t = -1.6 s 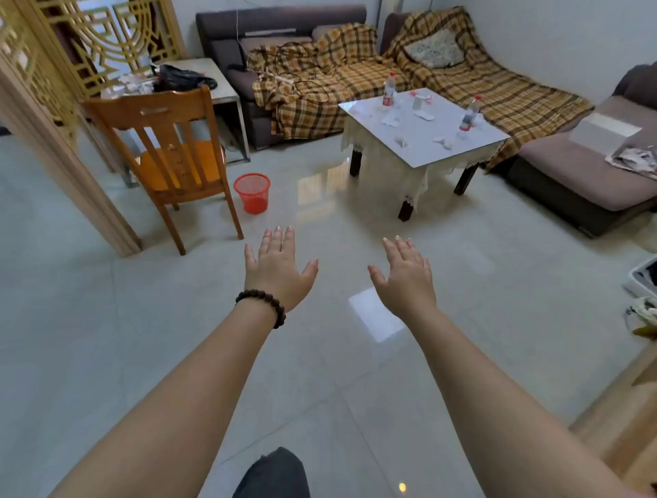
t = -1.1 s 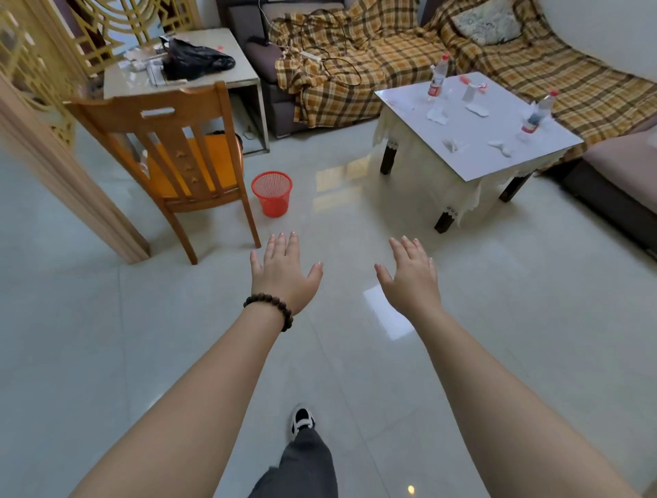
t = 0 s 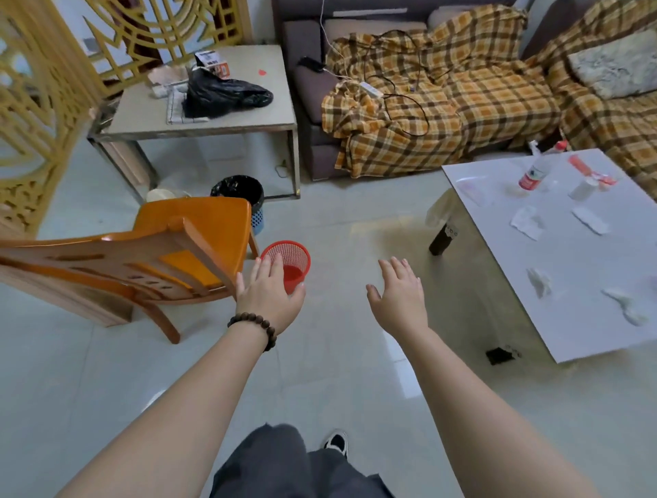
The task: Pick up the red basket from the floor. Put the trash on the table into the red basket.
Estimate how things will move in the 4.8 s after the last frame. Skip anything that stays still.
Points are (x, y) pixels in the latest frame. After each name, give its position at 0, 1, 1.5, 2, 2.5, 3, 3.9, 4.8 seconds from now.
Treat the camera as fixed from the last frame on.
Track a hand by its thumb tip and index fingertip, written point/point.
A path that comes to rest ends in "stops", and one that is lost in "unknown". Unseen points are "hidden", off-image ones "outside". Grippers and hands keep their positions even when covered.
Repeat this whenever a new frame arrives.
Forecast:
red plastic basket: (288, 263) (288, 263) (288, 263) (287, 256) (303, 185) (355, 132) (469, 125) (444, 135)
translucent pinkish plastic packet: (475, 191) (475, 191) (475, 191) (475, 191) (475, 191) (475, 191) hidden (475, 176)
left hand: (300, 279)/(275, 250) (279, 209)/(261, 202) (282, 267)/(262, 258) (272, 260)/(261, 256) (275, 183)/(267, 174) (322, 116)/(321, 103) (449, 100)/(451, 89) (438, 108)/(438, 107)
right hand: (372, 282)/(383, 257) (312, 202)/(312, 194) (303, 248)/(303, 237) (305, 245)/(304, 234) (331, 172)/(328, 158) (392, 125)/(401, 107) (512, 123)/(522, 110) (484, 173)/(490, 171)

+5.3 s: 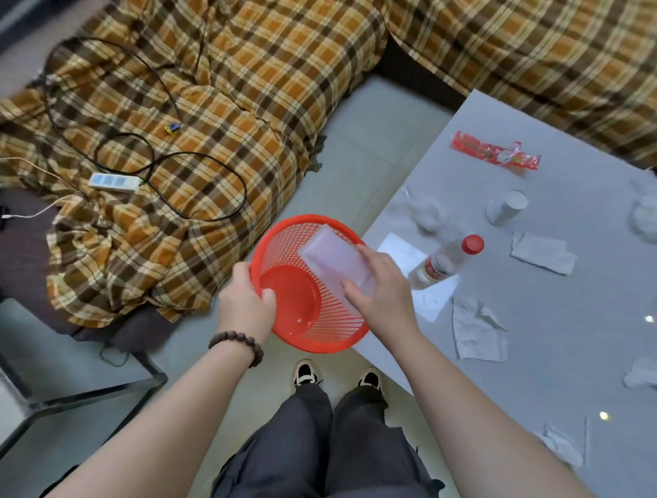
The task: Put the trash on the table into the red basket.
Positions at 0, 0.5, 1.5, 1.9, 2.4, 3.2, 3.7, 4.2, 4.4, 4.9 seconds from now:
red plastic basket: (306, 286) (368, 284) (353, 271) (368, 266) (368, 254) (399, 243) (412, 240) (407, 256) (422, 264) (448, 265)
translucent pinkish plastic packet: (336, 262) (349, 281) (360, 288) (363, 288) (343, 281) (400, 278) (439, 269) (433, 287) (445, 295) (422, 287)
clear bottle with red cap and label: (443, 263) (443, 263) (462, 216) (382, 222) (349, 232) (397, 244) (406, 239) (398, 252) (401, 258) (472, 249)
wrinkled white tissue sheet: (479, 330) (479, 330) (479, 330) (479, 330) (479, 330) (479, 330) (467, 323) (485, 301) (493, 273) (430, 284)
left hand: (262, 289)/(259, 273) (307, 277)/(307, 258) (305, 266)/(301, 252) (318, 249)/(316, 230) (301, 231)/(308, 210) (347, 232)/(342, 219) (369, 251)/(367, 239) (368, 274)/(357, 259) (379, 278)/(370, 264) (389, 280)/(388, 266)
right hand: (344, 279)/(357, 246) (350, 287)/(373, 250) (502, 214)/(507, 194) (422, 211)/(424, 193) (370, 221)/(370, 197) (488, 312)/(509, 286) (464, 342)/(466, 308) (491, 305)/(483, 300) (494, 280)/(488, 268) (433, 277)/(430, 236)

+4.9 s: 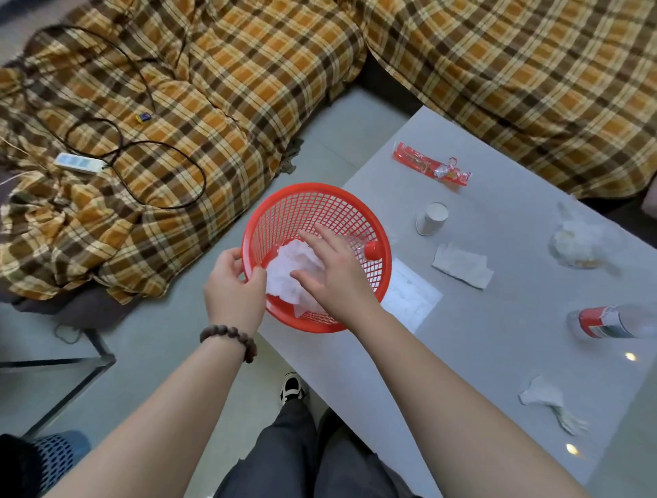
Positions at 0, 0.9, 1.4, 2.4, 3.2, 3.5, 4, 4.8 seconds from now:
red plastic basket: (315, 258) (250, 254) (291, 245) (392, 346) (384, 445) (425, 466) (420, 434) (413, 414)
translucent pinkish plastic packet: (292, 281) (272, 272) (304, 269) hidden (409, 476) outside (445, 466) (436, 443)
clear bottle with red cap and label: (361, 249) (270, 247) (300, 239) (416, 348) (408, 436) (440, 456) (442, 424) (436, 406)
wrinkled white tissue sheet: (292, 273) (238, 267) (269, 257) (384, 377) (379, 477) outside (414, 472) (406, 445)
crumpled clear plastic wrap: (363, 232) (349, 237) (319, 206) (363, 320) (356, 432) (389, 435) (381, 414) (385, 402)
small crumpled white tissue: (445, 452) (445, 452) (445, 452) (445, 452) (453, 440) (446, 419) (415, 380) (410, 375)
left hand: (256, 266)/(256, 253) (204, 263)/(199, 250) (238, 248)/(238, 235) (344, 341)/(335, 321) (335, 470)/(327, 451) (370, 471)/(370, 465) (369, 450)/(357, 434) (363, 426)/(366, 422)
right hand: (294, 267)/(301, 229) (361, 245)/(355, 234) (321, 222)/(323, 207) (479, 457)/(511, 426) (478, 463)/(464, 446) (478, 456)/(466, 434) (501, 439)/(525, 414) (494, 449)/(484, 442)

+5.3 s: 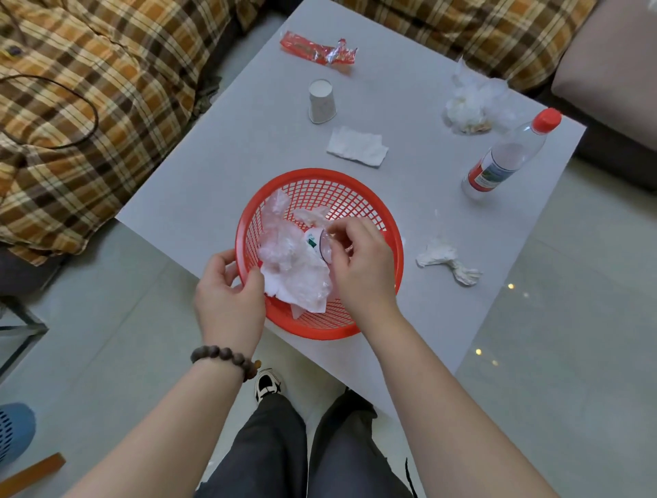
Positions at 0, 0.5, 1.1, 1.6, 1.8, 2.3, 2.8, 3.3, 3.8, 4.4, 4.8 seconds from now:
red plastic basket: (318, 255) (313, 263) (309, 268) (308, 277) (306, 282) (363, 304) (594, 384) outside (538, 229) (464, 179) (461, 179)
translucent pinkish plastic packet: (315, 284) (338, 290) (335, 294) (342, 320) (345, 334) (358, 385) (608, 444) outside (581, 261) (510, 192) (503, 184)
clear bottle with red cap and label: (319, 243) (335, 251) (334, 257) (360, 270) (377, 278) (419, 306) (655, 363) outside (570, 193) (478, 149) (466, 149)
clear bottle with red cap and label: (507, 157) (507, 157) (507, 157) (507, 157) (507, 157) (507, 157) (507, 157) (507, 157) (507, 157) (507, 157) (485, 98)
wrinkled white tissue sheet: (299, 279) (297, 286) (296, 292) (282, 307) (272, 312) (317, 335) (544, 412) (617, 425) (529, 274) (477, 213) (481, 207)
crumpled clear plastic wrap: (278, 236) (277, 249) (275, 257) (259, 255) (249, 262) (306, 276) (527, 363) (596, 377) (497, 247) (442, 196) (448, 203)
small crumpled white tissue: (311, 217) (310, 226) (310, 232) (317, 232) (322, 232) (337, 232) (549, 309) (611, 321) (493, 202) (430, 166) (429, 177)
thin white straw wrapper: (361, 298) (337, 288) (336, 293) (349, 320) (356, 334) (381, 385) (619, 446) outside (584, 259) (512, 192) (501, 181)
twisted white tissue: (448, 263) (448, 263) (410, 267) (305, 241) (324, 259) (383, 311) (616, 373) outside (562, 221) (478, 166) (470, 165)
left hand: (255, 266)/(253, 254) (254, 277)/(247, 263) (250, 284)/(248, 274) (226, 291)/(223, 274) (217, 279)/(210, 262) (253, 281)/(259, 255) (467, 371)/(475, 343) (535, 407)/(551, 400) (467, 288)/(477, 269) (436, 231)/(438, 222) (443, 233)/(450, 227)
right hand: (334, 235)/(326, 230) (425, 268)/(444, 241) (417, 264)/(415, 269) (309, 268)/(298, 240) (283, 285)/(279, 233) (457, 365)/(515, 295) outside outside (625, 200)/(611, 135) (533, 136)/(512, 105) (538, 47)/(520, 56)

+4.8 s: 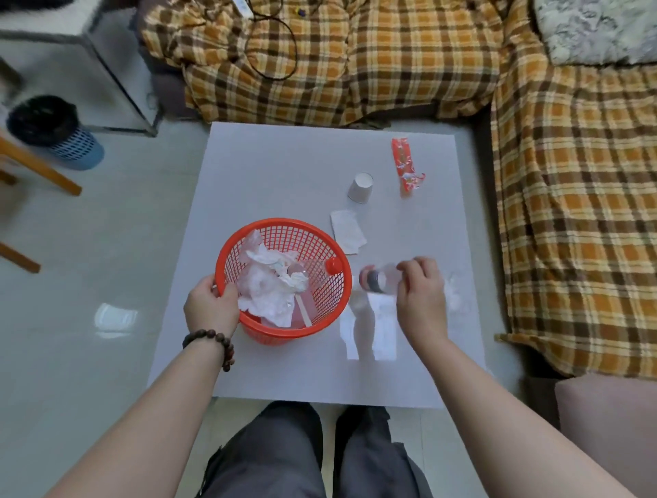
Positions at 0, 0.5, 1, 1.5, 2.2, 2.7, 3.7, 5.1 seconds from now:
red plastic basket: (283, 279) (335, 261) (307, 277) (265, 284) (278, 273) (334, 258) (352, 268) (411, 412)
translucent pinkish plastic packet: (301, 312) (330, 303) (306, 313) (273, 309) (281, 303) (337, 299) hidden hidden
clear bottle with red cap and label: (310, 273) (358, 261) (338, 269) (291, 270) (298, 262) (359, 252) (376, 264) (465, 380)
clear bottle with red cap and label: (385, 278) (331, 240) (298, 252) (255, 265) (264, 258) (327, 233) (347, 241) (404, 328)
wrinkled white tissue sheet: (270, 303) (319, 282) (279, 300) (249, 306) (259, 301) hidden hidden hidden
thin white straw wrapper: (303, 310) (358, 294) (332, 304) (292, 296) (301, 290) (358, 290) (372, 295) hidden
flat folded white tissue: (348, 231) (348, 231) (348, 231) (348, 231) (319, 222) (328, 270) (348, 281) (410, 452)
clear plastic bag with white scraps: (452, 293) (452, 293) (452, 293) (452, 293) (452, 293) (452, 293) (427, 262) (408, 416)
left hand: (230, 282)/(235, 284) (274, 261)/(282, 257) (240, 280)/(248, 270) (217, 296)/(222, 290) (233, 286)/(234, 283) (286, 267)/(282, 262) (309, 271)/(306, 262) (343, 450)/(344, 437)
right hand: (409, 278)/(400, 272) (379, 212)/(366, 209) (338, 217)/(339, 190) (344, 254)/(346, 231) (324, 245)/(319, 242) (391, 264)/(392, 249) (447, 266)/(437, 260) (488, 395)/(474, 351)

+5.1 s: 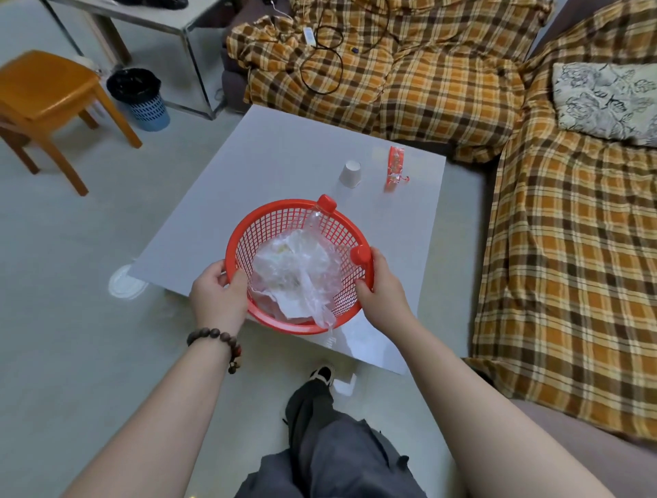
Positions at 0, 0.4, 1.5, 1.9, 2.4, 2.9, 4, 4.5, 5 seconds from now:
red plastic basket: (299, 267) (351, 264) (439, 136) (409, 116) (393, 143) (402, 183) (413, 133) (405, 154) (399, 188)
clear bottle with red cap and label: (347, 259) (404, 256) (466, 121) (429, 95) (393, 119) (388, 163) hidden hidden hidden
clear bottle with red cap and label: (316, 218) (370, 212) (440, 98) (402, 78) (369, 115) (370, 167) (382, 113) (373, 137) (362, 176)
flat folded white tissue: (292, 303) (344, 304) (450, 160) (432, 129) (422, 147) (430, 176) hidden hidden (427, 180)
clear plastic bag with white scraps: (295, 267) (345, 265) (441, 137) (414, 113) (393, 144) (400, 189) (417, 150) (416, 170) (399, 201)
red snack wrapper: (394, 168) (394, 168) (394, 168) (394, 168) (394, 168) (389, 177) (374, 162) (382, 173) (350, 188)
left hand: (239, 270)/(244, 266) (291, 267)/(295, 263) (414, 149)/(427, 139) (395, 128)/(403, 117) (400, 160)/(396, 160) (420, 194)/(410, 200) (421, 156)/(416, 149) (417, 170)/(409, 181) (417, 208)/(413, 207)
right hand: (363, 278)/(362, 245) (419, 277)/(417, 242) (471, 132)/(460, 112) (433, 109)/(417, 92) (399, 124)/(378, 113) (400, 155)/(388, 152) (407, 133)/(387, 137) (415, 137)/(392, 148) (363, 169)/(341, 164)

